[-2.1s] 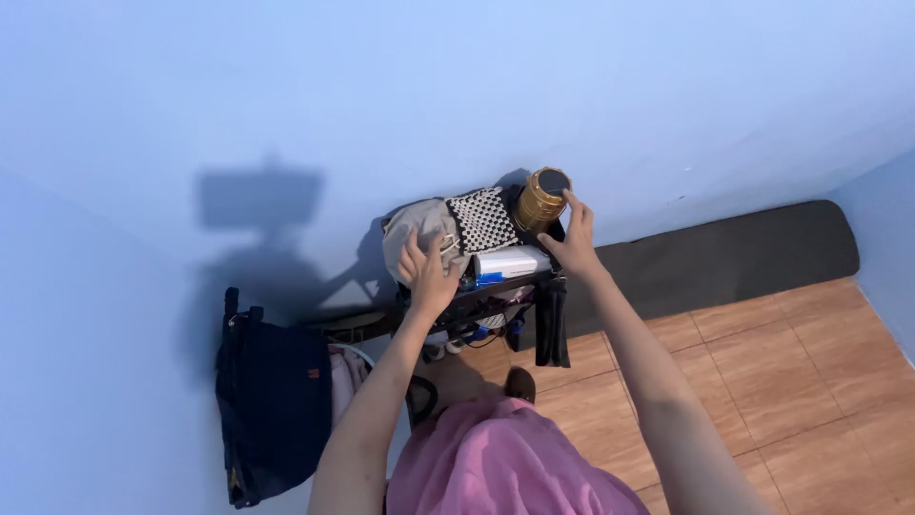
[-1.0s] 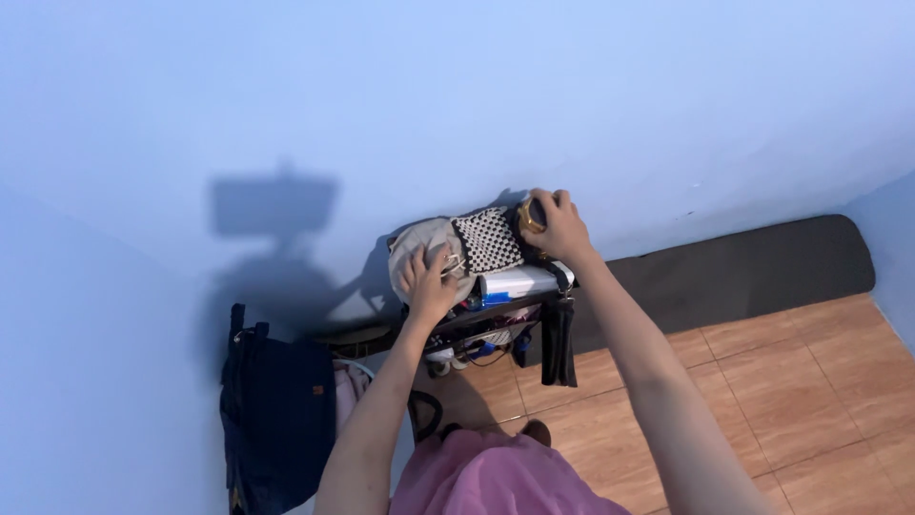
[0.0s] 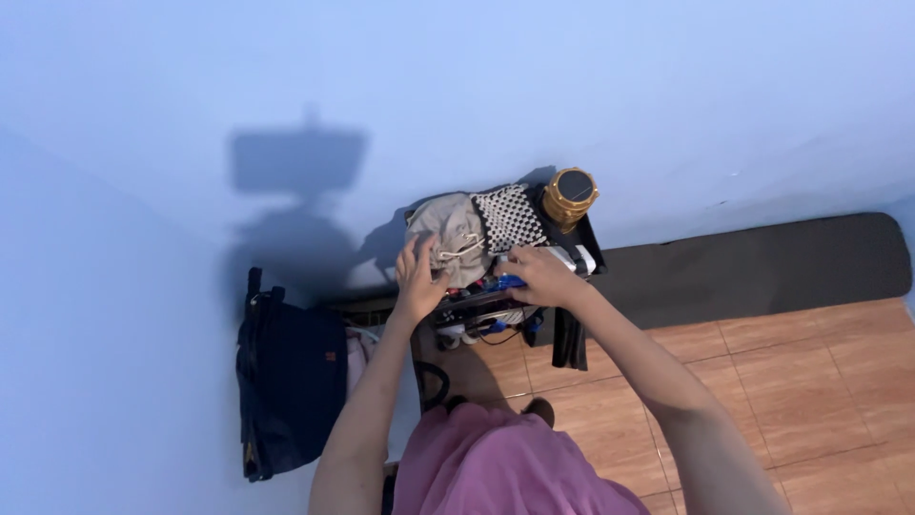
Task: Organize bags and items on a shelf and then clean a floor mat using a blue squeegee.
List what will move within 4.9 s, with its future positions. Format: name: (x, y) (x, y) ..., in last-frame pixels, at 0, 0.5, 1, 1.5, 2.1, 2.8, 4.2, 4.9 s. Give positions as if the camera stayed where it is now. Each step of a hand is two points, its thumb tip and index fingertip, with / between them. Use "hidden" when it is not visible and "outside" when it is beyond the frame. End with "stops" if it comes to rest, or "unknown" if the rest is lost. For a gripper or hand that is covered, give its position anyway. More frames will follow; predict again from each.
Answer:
gray drawstring pouch: (448, 237) (444, 239) (447, 240) (445, 234) (446, 233) (443, 235) (446, 258) (439, 249)
small shiny blue packet: (509, 282) (468, 288) (456, 295) hidden hidden hidden (479, 291) (479, 291)
left hand: (448, 275)/(434, 235) (432, 282)/(420, 247) (430, 283)/(419, 249) (437, 271)/(424, 242) (432, 262)/(420, 239) (417, 279)/(410, 257) (464, 248)/(459, 216) (463, 248)/(470, 228)
right hand: (512, 291)/(502, 274) (477, 283)/(474, 277) (476, 297)/(466, 295) (459, 293)/(446, 288) (459, 292)/(456, 282) (450, 300)/(444, 299) (461, 223)/(451, 224) (469, 251)/(462, 242)

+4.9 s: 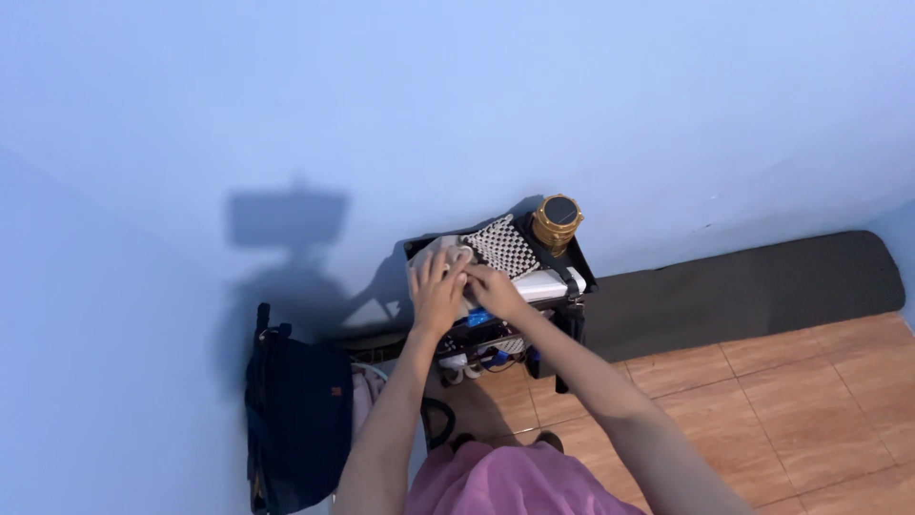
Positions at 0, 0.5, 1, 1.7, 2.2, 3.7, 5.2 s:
black and white woven cloth: (502, 248) (500, 233) (532, 230) (566, 214) (570, 215) (581, 239) (549, 316)
left hand: (464, 274)/(469, 255) (458, 274)/(450, 257) (522, 228)/(513, 216) (569, 242)/(539, 203) (572, 246)/(537, 204) (547, 219)/(530, 211) (426, 328)/(410, 310)
right hand: (470, 276)/(463, 269) (499, 253)/(505, 240) (522, 241)/(531, 208) (585, 237)/(557, 220) (592, 236)/(564, 225) (599, 235)/(579, 210) (570, 345)/(543, 313)

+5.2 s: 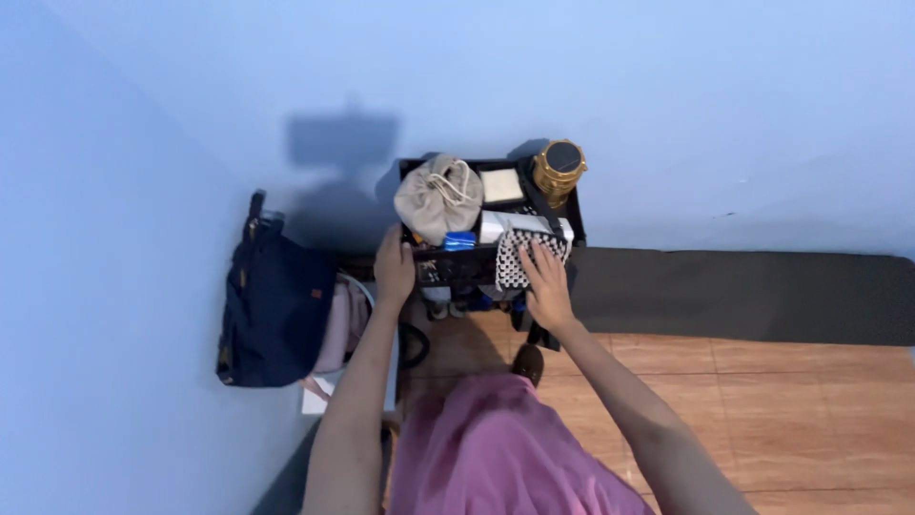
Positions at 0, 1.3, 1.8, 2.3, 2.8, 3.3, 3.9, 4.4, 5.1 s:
black and white woven cloth: (528, 259) (482, 260) (521, 259) (485, 264) (508, 179) (512, 197) stops
pale pink patterned scrunchie: hidden hidden hidden hidden (501, 271) (492, 271) (502, 278) (509, 281) (457, 309)
left hand: (404, 244)/(392, 223) (412, 239)/(405, 217) (411, 241)/(405, 220) (408, 241)/(402, 221) (399, 236)/(391, 216) (422, 297)/(431, 278) (427, 307)/(434, 289) (436, 307)/(438, 287) (455, 308)/(448, 298)
right hand: (538, 289)/(518, 252) (491, 281)/(457, 259) (534, 281)/(494, 261) (499, 285)/(464, 261) (534, 212)/(507, 175) (504, 282)/(498, 279) (502, 268)/(511, 247) (504, 282)/(509, 273) (454, 330)/(458, 304)

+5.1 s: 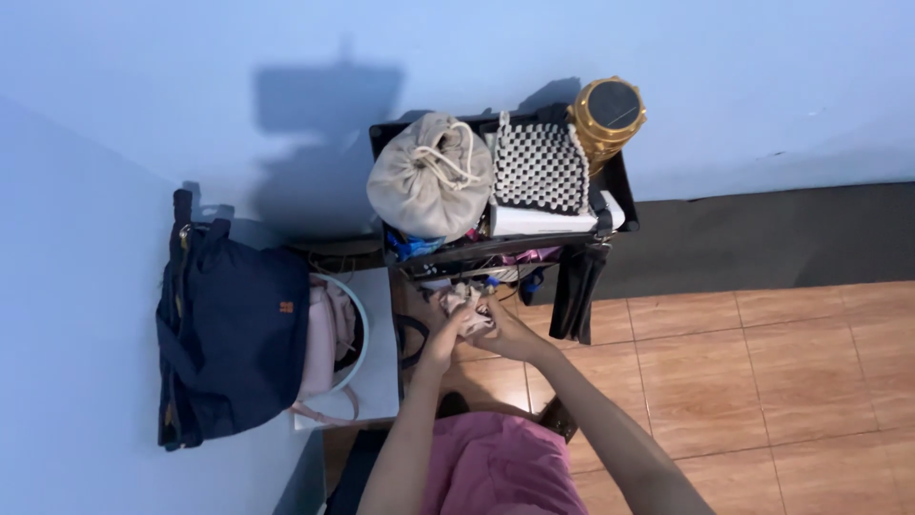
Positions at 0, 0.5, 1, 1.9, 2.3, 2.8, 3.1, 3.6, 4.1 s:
pale pink patterned scrunchie: (467, 309) (449, 292) (411, 271) (425, 281) stops
black power adapter with cable: hidden hidden hidden hidden hidden (479, 305) (488, 318) (514, 356) (516, 341)
left hand: (465, 306)/(453, 293) (453, 304)/(437, 287) (429, 311)/(411, 290) (442, 312)/(432, 290) (447, 318)/(442, 295) (490, 316)/(473, 301) (497, 325)/(499, 314) (519, 369)/(524, 360) (511, 331)/(502, 318)
right hand: (469, 341)/(470, 306) (461, 305)/(460, 286) (433, 283)/(426, 267) (449, 279)/(447, 266) (489, 267)/(499, 256) (507, 311)/(509, 305) (516, 328)/(505, 321) (534, 324)/(512, 328) (514, 338)/(518, 315)

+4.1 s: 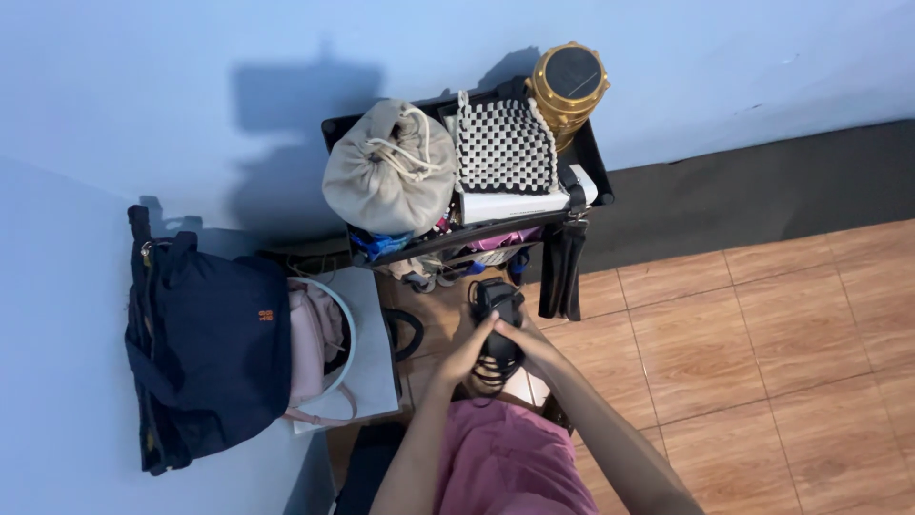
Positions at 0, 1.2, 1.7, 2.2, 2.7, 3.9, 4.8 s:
black power adapter with cable: (499, 323) (533, 341) (516, 281) (520, 302) (504, 273) hidden hidden
left hand: (492, 314)/(484, 301) (441, 245)/(438, 252) (447, 254)/(491, 255) (470, 285)/(483, 286) (462, 251)/(470, 246) (456, 255)/(456, 253) (451, 275)/(466, 262)
right hand: (496, 321)/(500, 297) (521, 340)/(535, 316) (508, 295)/(517, 252) (523, 294)/(516, 291) (501, 250)/(522, 227) (540, 239)/(538, 248) (519, 277)/(514, 244)

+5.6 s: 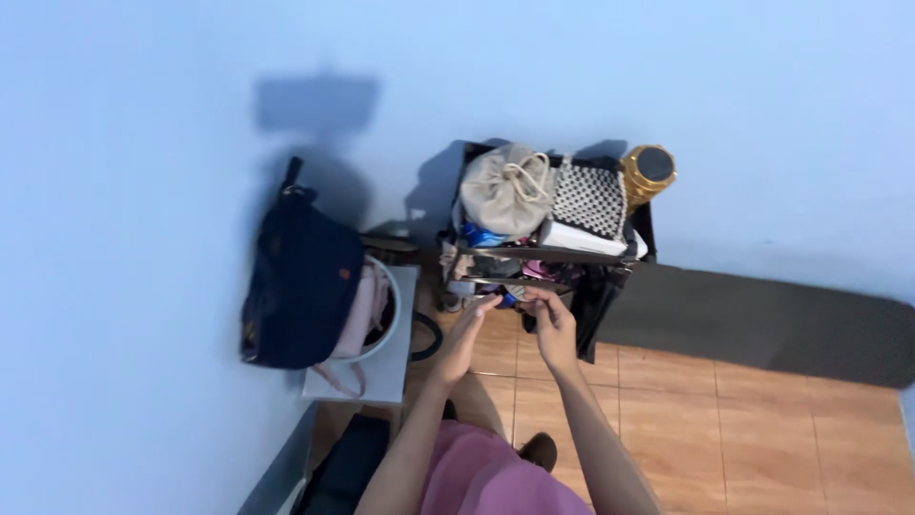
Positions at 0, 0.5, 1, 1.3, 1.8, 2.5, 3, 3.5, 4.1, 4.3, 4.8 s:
navy blue tote bag: (302, 283) (302, 283) (302, 283) (289, 293) (298, 282) (293, 270) (330, 254) (526, 132) (532, 170) (526, 181) (521, 196)
left hand: (481, 310)/(499, 299) (390, 350)/(415, 323) (303, 368)/(301, 344) (285, 390)/(267, 371) (267, 346)/(219, 342) (220, 266)/(207, 254) (164, 249)/(150, 218) outside (468, 114)/(424, 83) (509, 136)/(494, 93) (458, 165)/(422, 132)
right hand: (538, 300)/(528, 291) (509, 289)/(495, 282) (413, 287)/(397, 284) (354, 279)/(341, 281) (306, 283)/(297, 287) (361, 215)/(351, 208) (432, 174)/(452, 125) (719, 75)/(724, 62) (673, 121)/(745, 99) (613, 137)/(634, 91) (619, 160)/(651, 112)

